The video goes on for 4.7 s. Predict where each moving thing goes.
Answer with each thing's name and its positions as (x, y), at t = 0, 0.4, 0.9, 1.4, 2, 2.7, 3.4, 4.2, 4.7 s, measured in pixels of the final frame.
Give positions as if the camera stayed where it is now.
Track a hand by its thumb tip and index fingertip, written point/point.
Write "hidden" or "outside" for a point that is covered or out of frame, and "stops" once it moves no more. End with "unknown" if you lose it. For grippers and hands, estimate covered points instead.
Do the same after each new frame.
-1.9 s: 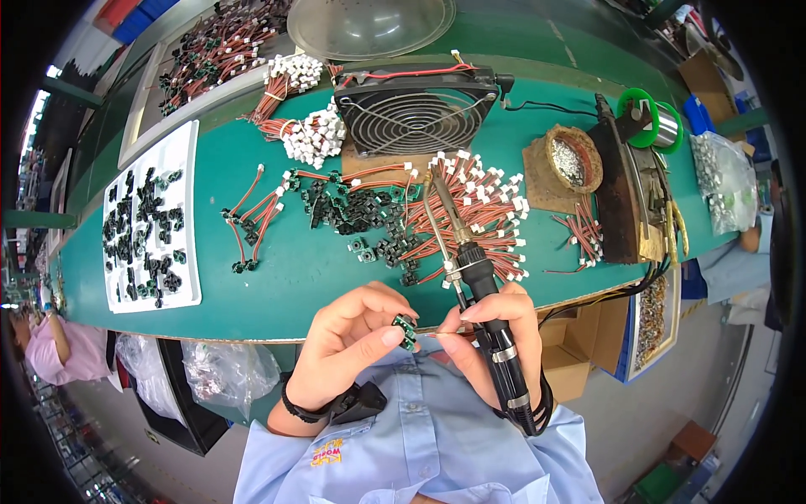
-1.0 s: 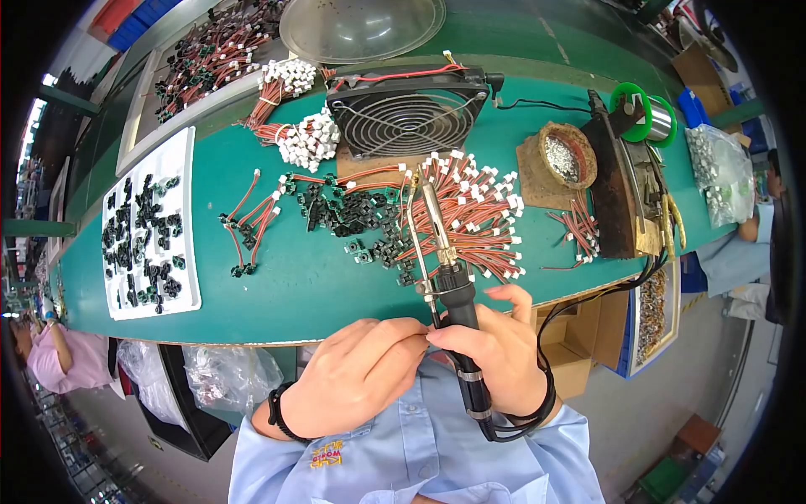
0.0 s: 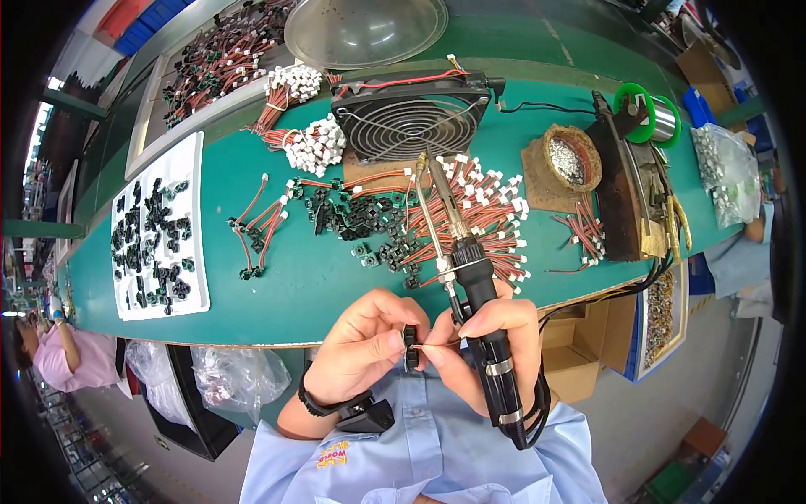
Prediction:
black soldering iron with solder feed tube: (475, 275) (466, 282) (469, 282) (467, 283) (466, 279) (465, 277) (464, 279) (501, 267) (480, 367)
small green and black circuit board: (411, 348) (405, 350) (410, 351) (411, 350) (413, 351) (415, 350) (418, 355) (421, 344) (386, 297)
red and black wire with white connector: (435, 345) (421, 351) (425, 351) (426, 350) (430, 350) (434, 349) (437, 354) (453, 326) (416, 265)
left hand: (391, 339)/(410, 319) (387, 339)/(404, 321) (392, 341)/(406, 323) (395, 339)/(406, 324) (398, 341)/(409, 325) (399, 345)/(411, 327) (404, 350)/(414, 335) (414, 343)/(407, 327) (385, 299)/(369, 291)
right hand: (431, 343)/(469, 323) (416, 352)/(449, 339) (419, 354)/(450, 338) (421, 353)/(452, 337) (424, 351)/(454, 334) (424, 355)/(462, 330) (434, 358)/(467, 334) (450, 335)/(478, 310) (469, 399)/(485, 368)

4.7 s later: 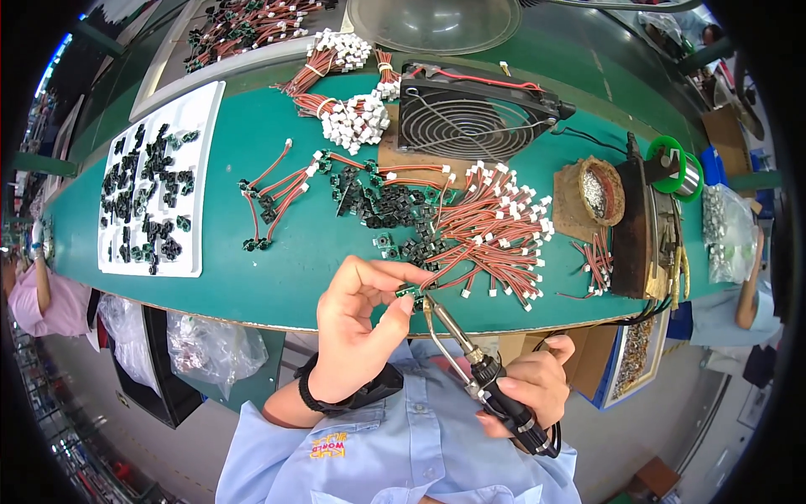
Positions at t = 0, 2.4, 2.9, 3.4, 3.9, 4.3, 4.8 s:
black soldering iron with solder feed tube: (489, 378) (496, 380) (497, 375) (492, 378) (488, 382) (488, 385) (538, 367)
right hand: (471, 408)/(497, 381) (480, 417)/(504, 379) (479, 414)/(505, 377) (475, 407)/(498, 382) (468, 408)/(491, 390) (470, 413)/(492, 391) (511, 408)/(551, 369)

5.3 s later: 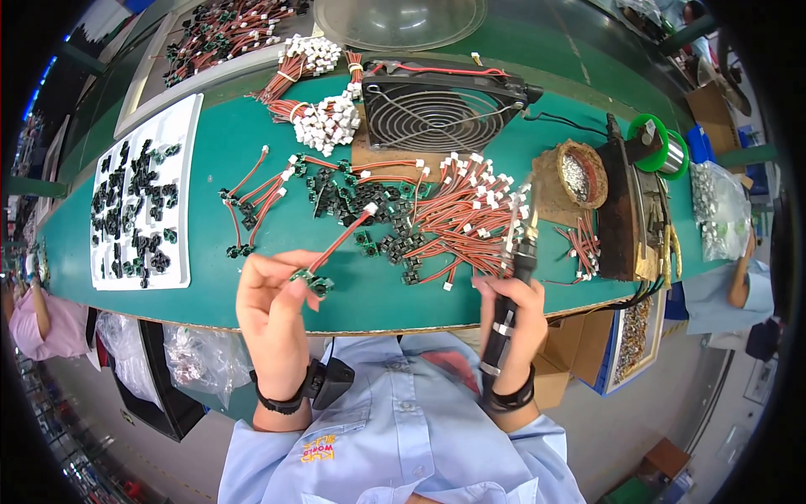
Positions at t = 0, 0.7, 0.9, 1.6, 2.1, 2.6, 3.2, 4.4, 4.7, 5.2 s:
black soldering iron with solder feed tube: (518, 268) (498, 240) (534, 250) (499, 282) (500, 275) (518, 272) (489, 284) (482, 282) stops
small green and black circuit board: (312, 281) (353, 295) (366, 302) hidden hidden (409, 312) (410, 319) (411, 324) (411, 327) (409, 331)
red and black wire with white connector: (340, 239) (376, 266) (392, 277) hidden hidden (451, 301) (438, 314) (439, 321) stops
red and black wire with white connector: hidden hidden hidden (458, 337) (459, 335) (461, 334) (442, 348) (441, 351) stops
left hand: (304, 283)/(294, 279) (344, 300)/(332, 285) (353, 301)/(349, 284) (424, 343)/(430, 334) (426, 342)/(430, 337) (406, 315)/(412, 285) (382, 313)/(426, 291) (389, 321)/(417, 301) (393, 325)/(419, 301) (393, 329)/(415, 317)
right hand: (485, 292)/(505, 277) (476, 268)/(479, 257) (483, 272)/(505, 267) (448, 342)/(482, 317) (446, 343)/(489, 316) (455, 337)/(508, 307) (427, 349)/(475, 329) (427, 355)/(475, 327) (432, 352)/(478, 329) (429, 361)/(476, 330)

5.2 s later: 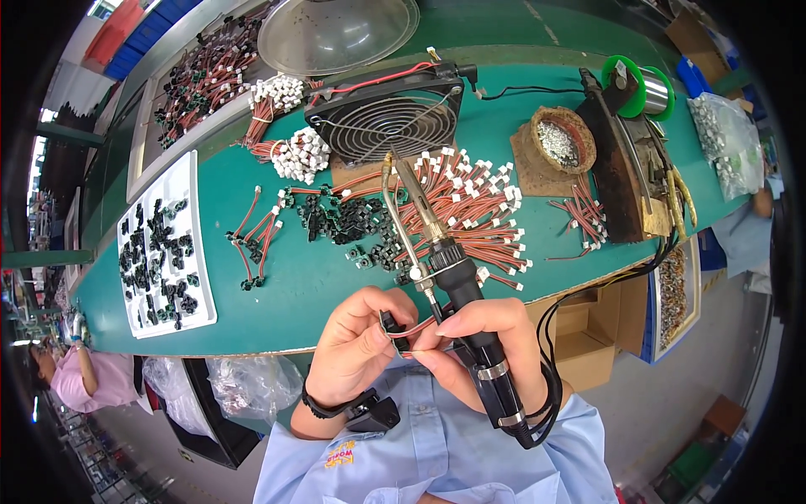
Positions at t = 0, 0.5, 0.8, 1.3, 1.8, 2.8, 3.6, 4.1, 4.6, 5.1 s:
black soldering iron with solder feed tube: (456, 275) (444, 280) (446, 279) (441, 285) (465, 264) (476, 362) (478, 360) (479, 364) stops
small green and black circuit board: (394, 333) (394, 333) (394, 333) (396, 335) (399, 334) (361, 285) (365, 291) stops
red and black wire with white connector: (423, 324) (418, 333) (417, 332) (414, 331) (430, 316) (378, 253) (377, 255) stops
red and black wire with white connector: (428, 350) (423, 352) (424, 352) (419, 357) (441, 340) (415, 262) stops
left hand: (375, 332)/(402, 319) (374, 330)/(401, 319) (374, 332)/(402, 319) (368, 328)/(395, 313) (387, 339)/(391, 324) (358, 287)/(356, 281) (362, 294)/(354, 297) (370, 297)/(359, 295) (370, 300)/(361, 299) (366, 300)/(356, 301)
right hand: (418, 359)/(451, 323) (415, 361)/(443, 332) (415, 362)/(443, 332) (414, 362)/(437, 342) (435, 347)/(449, 310) (473, 396)/(478, 373) (471, 396)/(475, 372) (472, 400)/(476, 377) stops

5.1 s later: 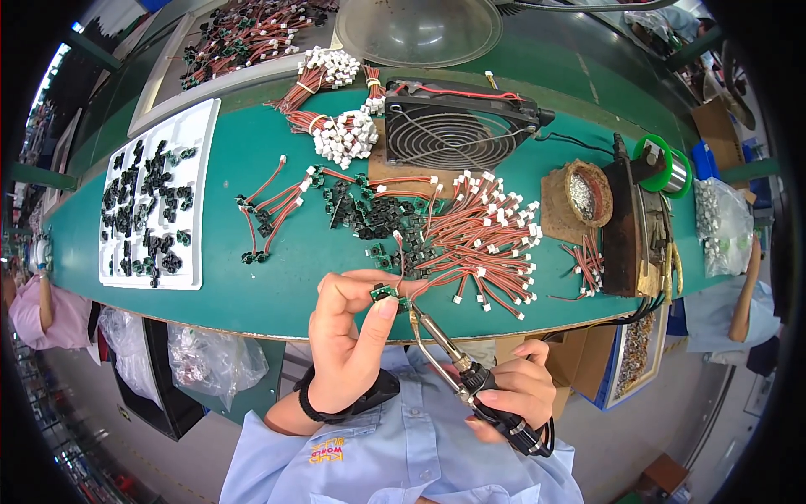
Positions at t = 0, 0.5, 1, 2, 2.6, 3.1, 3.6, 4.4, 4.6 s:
black soldering iron with solder feed tube: (479, 383) (480, 387) (558, 307) (491, 321) (508, 305) (546, 295) (543, 288) (521, 287) (514, 282)
small green and black circuit board: (389, 296) (389, 296) (285, 247) (243, 260) stops
red and black wire with white connector: (403, 262) (405, 262) (306, 215) (271, 221) stops
red and black wire with white connector: (441, 280) (446, 279) (328, 215) (267, 233) stops
small green and black circuit board: (378, 256) (378, 256) (378, 256) (378, 256) (378, 256) hidden hidden (433, 337) (433, 339)
left hand: (391, 302)/(379, 301) (388, 302)/(378, 296) (276, 254)/(275, 243) (440, 353)/(452, 341) (439, 348)/(442, 341) (378, 265)/(383, 251) (367, 292)/(374, 276) (422, 344)/(433, 319) (421, 340)/(431, 315)
right hand: (463, 413)/(477, 394) (462, 424)/(484, 397) (514, 337)/(546, 323) (468, 365)/(470, 347) (460, 351)/(490, 344) (495, 331)/(536, 324) (495, 320)/(531, 319) (473, 330)/(507, 331) (463, 336)/(502, 331)

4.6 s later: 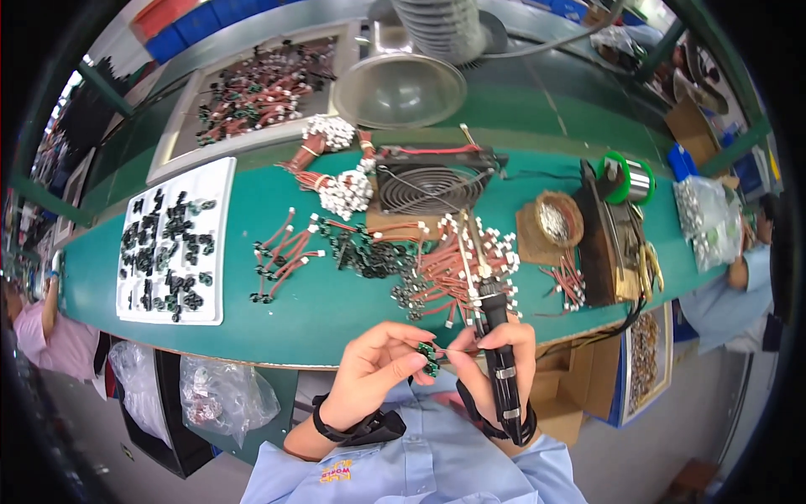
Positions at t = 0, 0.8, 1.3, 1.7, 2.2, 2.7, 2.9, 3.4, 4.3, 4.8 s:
black soldering iron with solder feed tube: (492, 302) (481, 311) (480, 310) (478, 310) (474, 309) (470, 313) (467, 314) (488, 310) (479, 393) (480, 393)
small green and black circuit board: (428, 358) (434, 360) (439, 361) (440, 360) (440, 361) (438, 363) (438, 363) (436, 362) (405, 324) (407, 326)
red and black wire with white connector: (458, 352) (450, 364) (453, 364) (453, 363) (454, 366) (448, 369) (446, 371) (457, 358) (437, 308) (436, 309)
left hand: (418, 359)/(425, 338) (416, 355)/(436, 346) (418, 357)/(437, 346) (419, 358)/(436, 346) (420, 362)/(434, 349) (417, 367)/(431, 355) (416, 370)/(428, 354) (421, 371)/(417, 354) (408, 335)/(394, 325) (409, 338)/(397, 329)
right hand: (454, 353)/(485, 343) (443, 367)/(473, 354) (440, 368)/(470, 350) (441, 368)/(468, 349) (443, 368)/(474, 353) (443, 371)/(467, 355) (445, 372)/(465, 356) (447, 369)/(470, 349) (464, 424)/(480, 395) (466, 424)/(482, 397)

